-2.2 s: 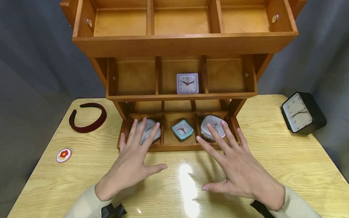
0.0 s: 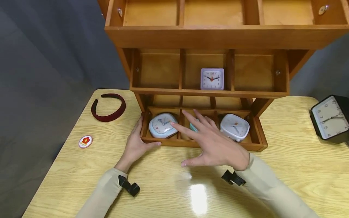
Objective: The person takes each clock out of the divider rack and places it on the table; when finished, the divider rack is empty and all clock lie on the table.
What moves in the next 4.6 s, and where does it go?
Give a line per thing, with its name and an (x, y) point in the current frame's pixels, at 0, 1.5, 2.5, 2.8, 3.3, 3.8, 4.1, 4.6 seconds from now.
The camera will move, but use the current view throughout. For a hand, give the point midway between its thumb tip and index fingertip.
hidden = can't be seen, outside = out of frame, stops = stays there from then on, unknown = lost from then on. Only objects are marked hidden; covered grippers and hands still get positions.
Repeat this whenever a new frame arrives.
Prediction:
right hand: (178, 142) (162, 125) (159, 130) (159, 131) (159, 130) (159, 126) (160, 124) (162, 130)

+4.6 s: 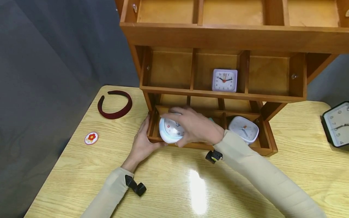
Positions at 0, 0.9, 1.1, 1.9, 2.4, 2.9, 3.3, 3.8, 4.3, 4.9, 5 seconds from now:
light blue rounded clock: (173, 129) (175, 167) stops
right hand: (170, 130) (170, 167) (168, 169) (166, 168) (170, 164) (194, 150) (211, 128) (213, 125) (205, 121) (200, 127) (200, 127)

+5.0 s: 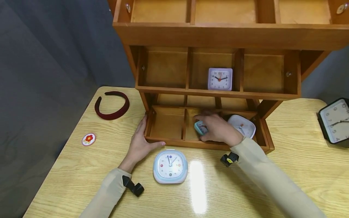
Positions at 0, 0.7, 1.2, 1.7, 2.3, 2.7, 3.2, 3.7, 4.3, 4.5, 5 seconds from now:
small teal square clock: (204, 127) (203, 127) (205, 122) (208, 132) (212, 150) (211, 163) (204, 165) (202, 166) (205, 165) stops
right hand: (197, 127) (197, 129) (198, 125) (201, 132) (204, 148) (202, 162) (197, 166) (195, 168) (197, 165) (202, 163) (235, 140)

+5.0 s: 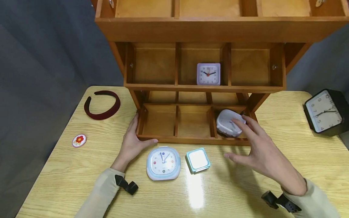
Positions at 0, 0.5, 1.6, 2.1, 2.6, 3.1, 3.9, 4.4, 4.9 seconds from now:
white rounded square clock: (231, 123) (231, 123) (230, 122) (230, 122) (229, 122) (229, 121) (237, 128) (240, 141) (238, 157)
right hand: (225, 135) (230, 128) (221, 120) (220, 120) (218, 120) (220, 119) (227, 124) (228, 138) (225, 155)

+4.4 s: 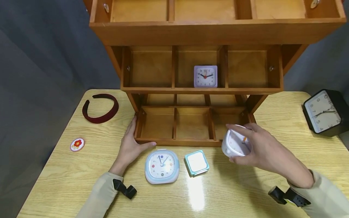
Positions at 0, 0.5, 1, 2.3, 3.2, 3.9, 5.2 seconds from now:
white rounded square clock: (238, 143) (236, 159) (232, 164) (229, 164) (231, 166) stops
small lavender square clock: (206, 76) (206, 76) (206, 76) (206, 76) (206, 76) (206, 76) (200, 64)
right hand: (226, 140) (224, 157) (220, 161) (221, 159) (220, 122) (201, 83) (196, 73)

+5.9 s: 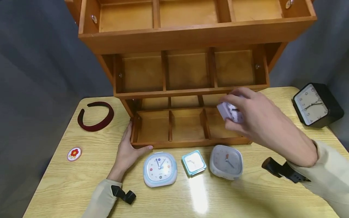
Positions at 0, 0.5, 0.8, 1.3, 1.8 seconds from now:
small lavender square clock: (231, 111) (249, 132) (271, 143) (270, 158) (257, 157)
right hand: (221, 111) (238, 130) (257, 140) (257, 154) (247, 154)

